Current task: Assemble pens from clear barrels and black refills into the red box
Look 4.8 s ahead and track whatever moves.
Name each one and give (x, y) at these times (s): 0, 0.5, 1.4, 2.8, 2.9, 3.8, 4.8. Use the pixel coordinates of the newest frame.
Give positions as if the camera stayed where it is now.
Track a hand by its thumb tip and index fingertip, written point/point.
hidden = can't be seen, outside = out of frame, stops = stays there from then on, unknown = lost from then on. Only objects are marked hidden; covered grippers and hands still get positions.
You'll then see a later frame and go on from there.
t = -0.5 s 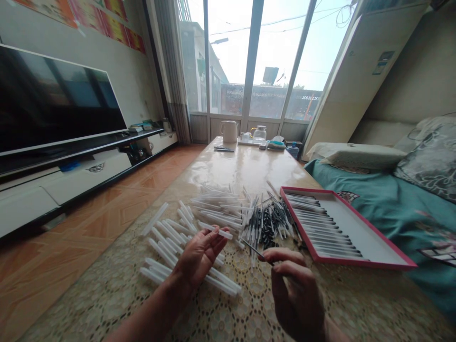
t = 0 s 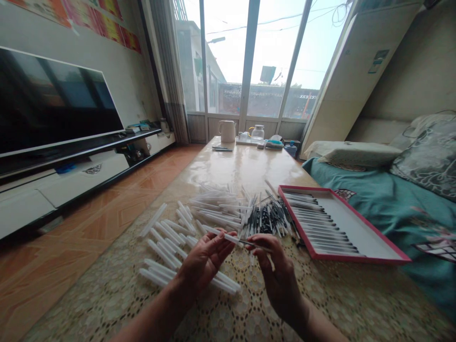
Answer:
clear pen barrel: (219, 234) (209, 226) (222, 233) (228, 238) (229, 238) (224, 242) (225, 242)
black pen tip: hidden hidden (249, 240) (254, 244) (254, 245) (251, 249) (251, 249)
left hand: (224, 237)/(222, 233) (207, 229)/(210, 226) (226, 235)/(226, 231) (236, 240)/(236, 238) (236, 239)/(236, 238) (233, 243)/(232, 241) (232, 244)/(233, 242)
right hand: (261, 252)/(253, 246) (278, 245)/(274, 243) (254, 247)/(252, 245) (254, 249)/(254, 248) (254, 250)/(254, 254) (255, 255)/(252, 252) (254, 253)/(252, 255)

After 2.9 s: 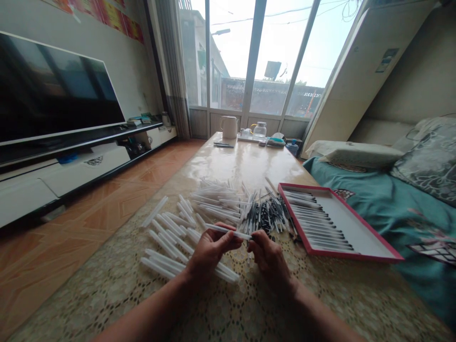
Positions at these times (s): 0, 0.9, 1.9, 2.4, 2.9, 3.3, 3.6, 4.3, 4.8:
right hand: (251, 243)/(251, 247) (252, 248)/(249, 245) (251, 246)/(249, 248) (252, 243)/(251, 257) (252, 243)/(250, 257) (251, 244)/(250, 257) (248, 246)/(248, 252) (249, 244)/(247, 238) (247, 246)/(240, 245)

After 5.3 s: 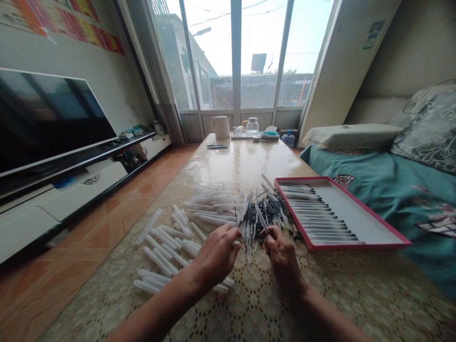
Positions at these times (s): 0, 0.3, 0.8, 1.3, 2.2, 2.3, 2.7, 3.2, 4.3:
clear pen barrel: (261, 219) (261, 219) (260, 219) (245, 236) (231, 252) (231, 251) (232, 254) (233, 249) (299, 191)
small clear end cap: hidden hidden hidden (219, 236) (219, 246) (219, 246) (221, 250) (220, 244) hidden
left hand: (240, 246)/(246, 243) (235, 237)/(239, 234) (242, 221)/(245, 220) (219, 232)/(218, 230) (221, 240)/(221, 245) (222, 241)/(222, 248) (222, 246)/(223, 252) (226, 249)/(229, 238) (224, 256)/(229, 251)
right hand: (268, 235)/(263, 240) (267, 234)/(262, 239) (266, 234)/(260, 238) (254, 248)/(249, 251) (243, 260)/(244, 265) (243, 258)/(245, 263) (243, 260)/(245, 268) (244, 256)/(248, 269) (307, 196)/(305, 199)

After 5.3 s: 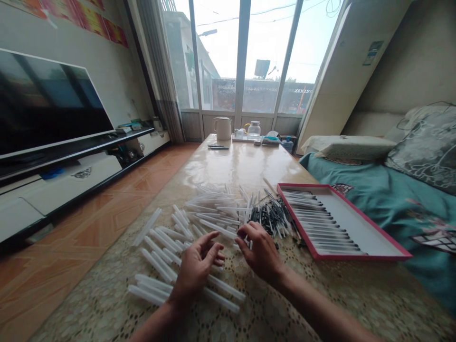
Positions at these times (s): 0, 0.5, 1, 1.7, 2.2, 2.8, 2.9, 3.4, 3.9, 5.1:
clear pen barrel: (219, 229) (210, 239) (211, 240) (207, 237) (216, 240) (224, 249) (218, 240) (211, 235) (211, 238) (217, 240)
black pen refill: hidden hidden (259, 210) (242, 237) (239, 247) (246, 256) (246, 245) hidden hidden hidden
left hand: (223, 244)/(221, 235) (215, 236)/(214, 241) (216, 236)/(216, 242) (210, 232)/(208, 234) (215, 236)/(214, 238) (229, 248)/(230, 248) (219, 239)/(219, 239) (203, 238)/(206, 232) (207, 240)/(209, 236) (219, 240)/(216, 239)
right hand: (239, 239)/(239, 241) (261, 214)/(263, 212) (262, 211)/(263, 216) (253, 244)/(244, 240) (245, 253)/(242, 256) (254, 247)/(247, 235) (265, 238)/(257, 230) (274, 240)/(264, 236) (266, 241)/(262, 244) (248, 247)/(248, 247)

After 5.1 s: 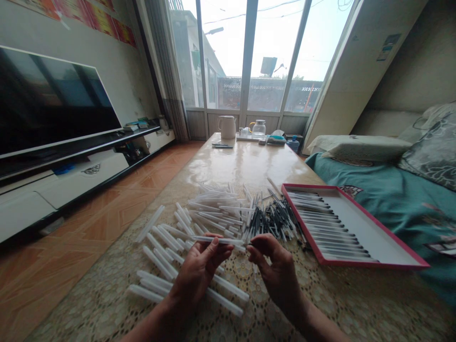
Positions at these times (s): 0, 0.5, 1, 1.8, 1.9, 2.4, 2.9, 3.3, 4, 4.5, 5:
clear pen barrel: (219, 240) (221, 242) (222, 244) (221, 244) (221, 244) (221, 244) (222, 244) (222, 244) (223, 245) (247, 226) (251, 227)
left hand: (221, 240)/(218, 239) (223, 241)/(221, 240) (225, 243)/(223, 241) (225, 244)/(223, 242) (226, 244)/(224, 243) (225, 244)/(224, 243) (224, 243)/(223, 242) (224, 242)/(223, 243) (226, 245)/(226, 245) (235, 256)/(240, 241) (236, 263)/(243, 262)
right hand: (251, 249)/(251, 249) (247, 252)/(247, 249) (247, 250)/(248, 253) (249, 253)/(247, 251) (249, 251)/(247, 257) (251, 251)/(250, 265) (249, 254)/(248, 256) (250, 252)/(247, 253) (252, 249)/(254, 269) (258, 245)/(254, 250) (259, 243)/(257, 249)

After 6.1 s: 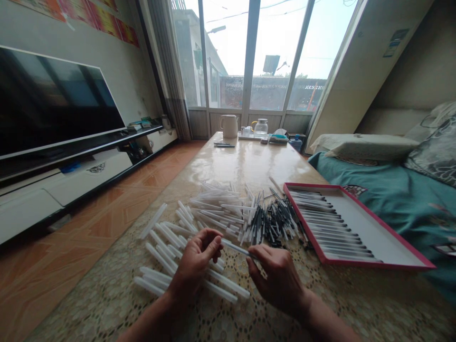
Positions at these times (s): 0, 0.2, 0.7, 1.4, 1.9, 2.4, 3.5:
clear pen barrel: (237, 249) (236, 246) (236, 246) (239, 254) (259, 216) (315, 191) hidden
small clear end cap: (220, 240) (222, 242) (222, 244) (226, 248) hidden hidden hidden
left hand: (224, 237)/(221, 238) (224, 239)/(222, 240) (223, 241)/(226, 241) (225, 246)/(229, 247) (228, 242)/(229, 232) (229, 244)/(231, 239) (221, 238)/(222, 236)
right hand: (250, 260)/(248, 262) (250, 253)/(250, 255) (249, 251)/(248, 250) (245, 258)/(252, 278) (266, 228)/(262, 233) (323, 199)/(320, 197) (268, 212)/(264, 212)

